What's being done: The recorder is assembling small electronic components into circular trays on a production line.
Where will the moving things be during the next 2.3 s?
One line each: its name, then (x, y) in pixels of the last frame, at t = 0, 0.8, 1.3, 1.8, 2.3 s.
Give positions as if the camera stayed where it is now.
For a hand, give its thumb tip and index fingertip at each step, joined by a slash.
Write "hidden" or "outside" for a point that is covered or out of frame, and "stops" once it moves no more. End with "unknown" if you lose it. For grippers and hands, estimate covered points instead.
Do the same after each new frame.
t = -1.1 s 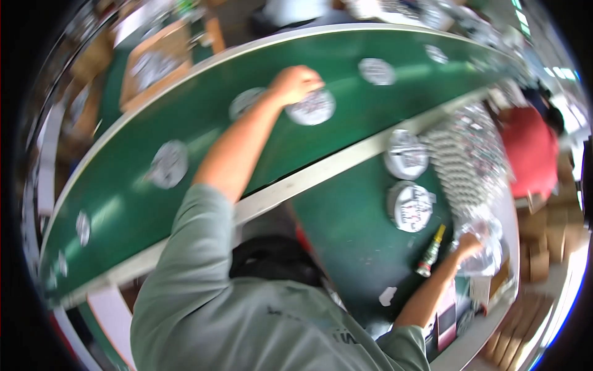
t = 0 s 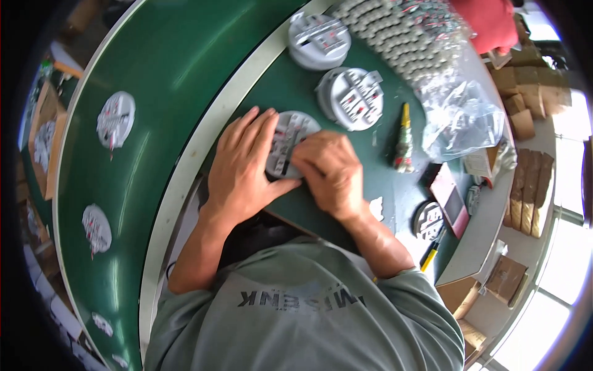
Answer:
small electronic component with wires: hidden hidden (435, 36) (337, 139) (276, 155)
right hand: (301, 162)/(301, 152) (439, 40)/(435, 24) (434, 44)/(434, 30) (335, 147)/(340, 125) (279, 163)/(277, 151)

